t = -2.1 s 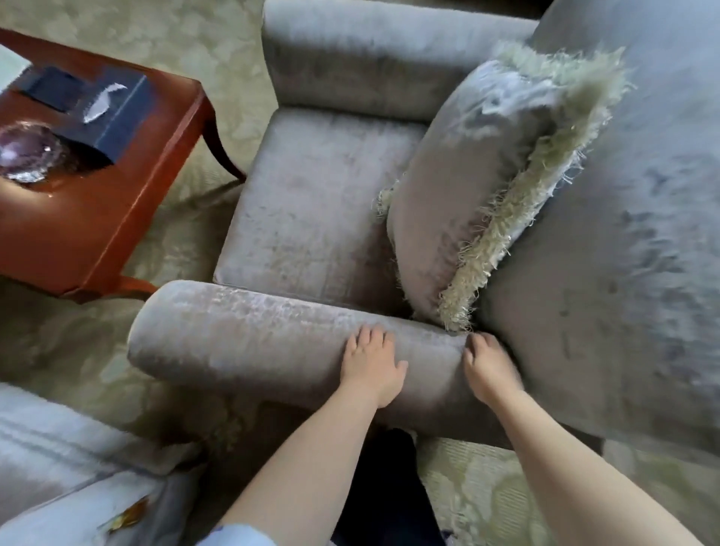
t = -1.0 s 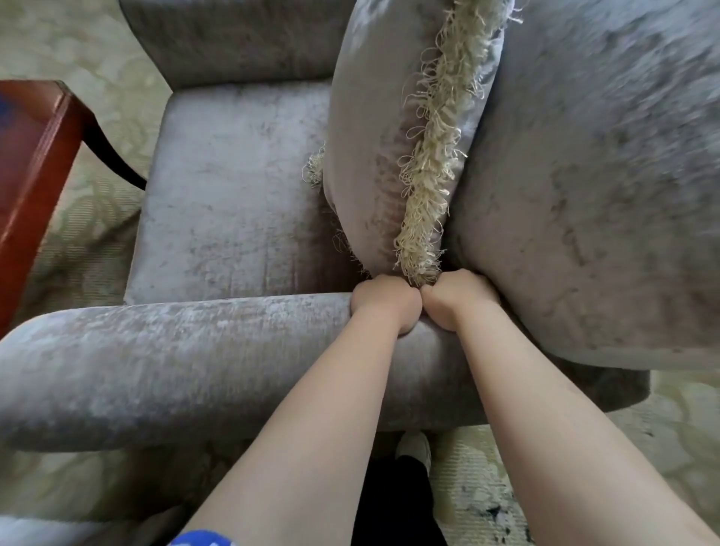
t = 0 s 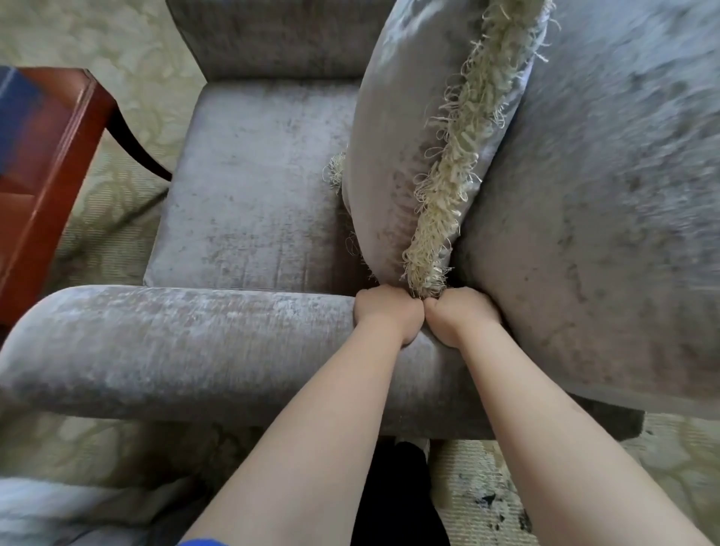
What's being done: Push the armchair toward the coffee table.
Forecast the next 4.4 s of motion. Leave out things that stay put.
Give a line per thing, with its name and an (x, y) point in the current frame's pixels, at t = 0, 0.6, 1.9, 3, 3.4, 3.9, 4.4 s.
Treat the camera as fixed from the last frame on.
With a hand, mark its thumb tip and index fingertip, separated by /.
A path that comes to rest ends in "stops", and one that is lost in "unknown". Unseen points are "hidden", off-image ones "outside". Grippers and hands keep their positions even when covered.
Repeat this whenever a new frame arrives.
grey velvet armchair: (332, 225) (300, 209) (243, 221) (328, 230) (326, 241) stops
left hand: (404, 297)/(401, 309) (318, 288)/(306, 289) (147, 293)/(145, 309) (414, 299)/(395, 306) (413, 303)/(397, 311) (411, 313)/(394, 318) (412, 307)/(395, 319)
right hand: (428, 295)/(430, 302) (354, 302)/(368, 290) (158, 293)/(185, 306) (436, 297)/(443, 306) (432, 300)/(442, 308) (433, 308)/(443, 313) (430, 305)/(436, 313)

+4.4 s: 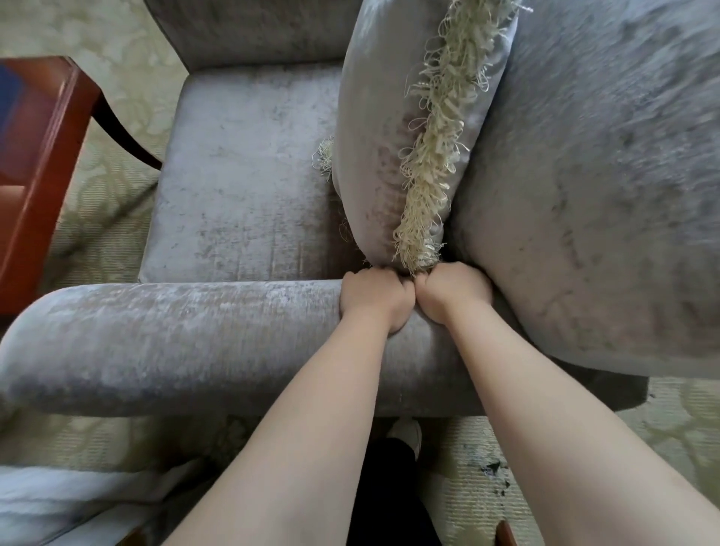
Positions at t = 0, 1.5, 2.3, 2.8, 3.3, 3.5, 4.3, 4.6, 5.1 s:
grey velvet armchair: (321, 214) (247, 213) (238, 215) (238, 237) (270, 236) (286, 234) (331, 240) (332, 256) (328, 256)
left hand: (405, 274)/(389, 287) (143, 280)/(147, 295) (145, 295)/(146, 309) (145, 316)/(148, 330) (147, 319)/(153, 329) (215, 314)/(208, 321) (429, 310)/(416, 316) (424, 338)/(412, 346) (425, 335)/(408, 336)
right hand: (422, 271)/(429, 280) (156, 279)/(179, 296) (166, 292)/(187, 312) (168, 312)/(188, 330) (183, 312)/(205, 319) (314, 313)/(324, 320) (445, 305)/(448, 317) (443, 331)/(447, 339) (444, 333)/(445, 337)

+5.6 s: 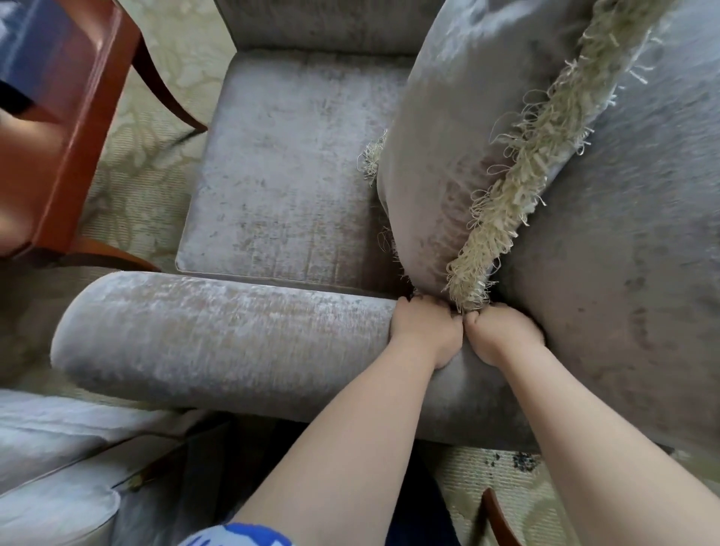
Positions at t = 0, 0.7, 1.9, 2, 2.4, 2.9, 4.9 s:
grey velvet armchair: (360, 220) (292, 197) (270, 216) (270, 223) (279, 221) (321, 221) (319, 222)
left hand: (452, 309)/(436, 306) (142, 269)/(141, 278) (126, 287)/(135, 290) (124, 294)/(136, 291) (126, 303)/(140, 301) (270, 296)/(259, 308) (189, 301)/(185, 309)
right hand: (470, 304)/(475, 309) (169, 268)/(191, 279) (170, 281)/(189, 301) (172, 284)/(196, 300) (173, 293)/(193, 310) (403, 317)/(404, 317) unknown

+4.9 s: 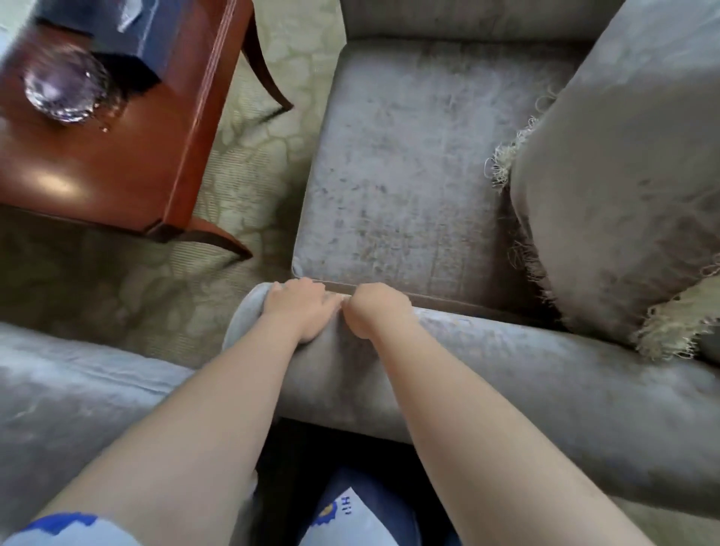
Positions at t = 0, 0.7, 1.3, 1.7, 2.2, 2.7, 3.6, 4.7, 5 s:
grey velvet armchair: (478, 220) (479, 227) (466, 232) (468, 236) (464, 234) (462, 240) (494, 224) stops
left hand: (335, 291)/(321, 297) (306, 298)/(300, 304) (475, 313)/(454, 310) (639, 350)/(607, 342) (622, 349)/(600, 344) (612, 370)/(593, 371) outside outside outside

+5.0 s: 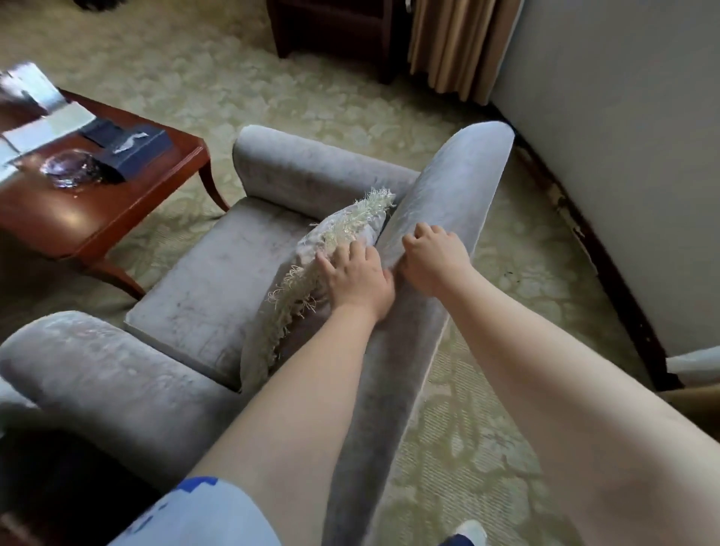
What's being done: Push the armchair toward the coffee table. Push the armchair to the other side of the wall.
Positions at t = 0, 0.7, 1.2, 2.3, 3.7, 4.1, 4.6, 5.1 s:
grey velvet armchair: (276, 326) (276, 326) (276, 326) (276, 326) (311, 273) (312, 263) (312, 251) (326, 245)
left hand: (380, 267)/(367, 252) (439, 200)/(414, 208) (452, 130)/(437, 158) (420, 136)/(412, 159) (291, 185)/(291, 193) (286, 183)/(300, 190) (289, 178)/(302, 184) (374, 204)/(381, 215)
right hand: (406, 254)/(409, 243) (463, 177)/(457, 165) (471, 103)/(462, 97) (389, 81)/(375, 88) (272, 172)/(269, 179) (270, 176)/(272, 170) (275, 172)/(277, 169) (350, 192)/(348, 198)

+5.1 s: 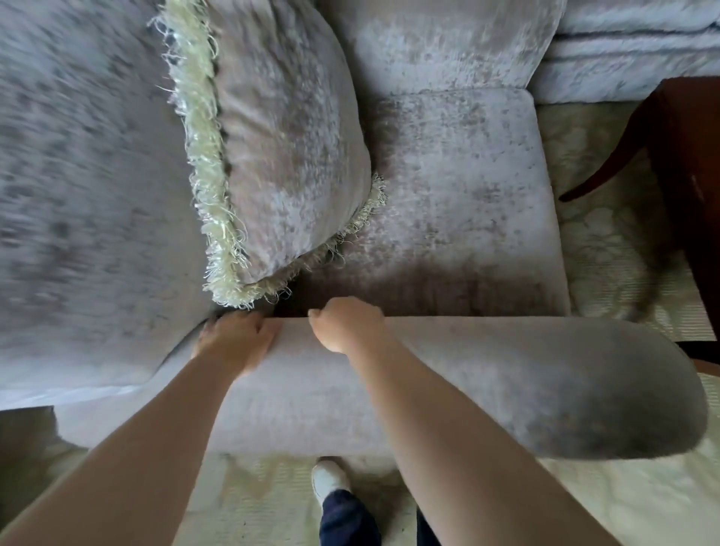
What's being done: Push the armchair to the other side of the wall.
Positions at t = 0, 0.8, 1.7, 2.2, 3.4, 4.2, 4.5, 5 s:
grey velvet armchair: (349, 259) (321, 276) (288, 220) (122, 159) (91, 151) (77, 143) (23, 134) (86, 217)
left hand: (271, 317)/(263, 321) (263, 319)/(245, 329) (168, 266)/(170, 262) outside outside outside outside outside
right hand: (320, 308)/(333, 320) (273, 316)/(289, 334) (177, 219)/(199, 229) outside outside outside outside outside

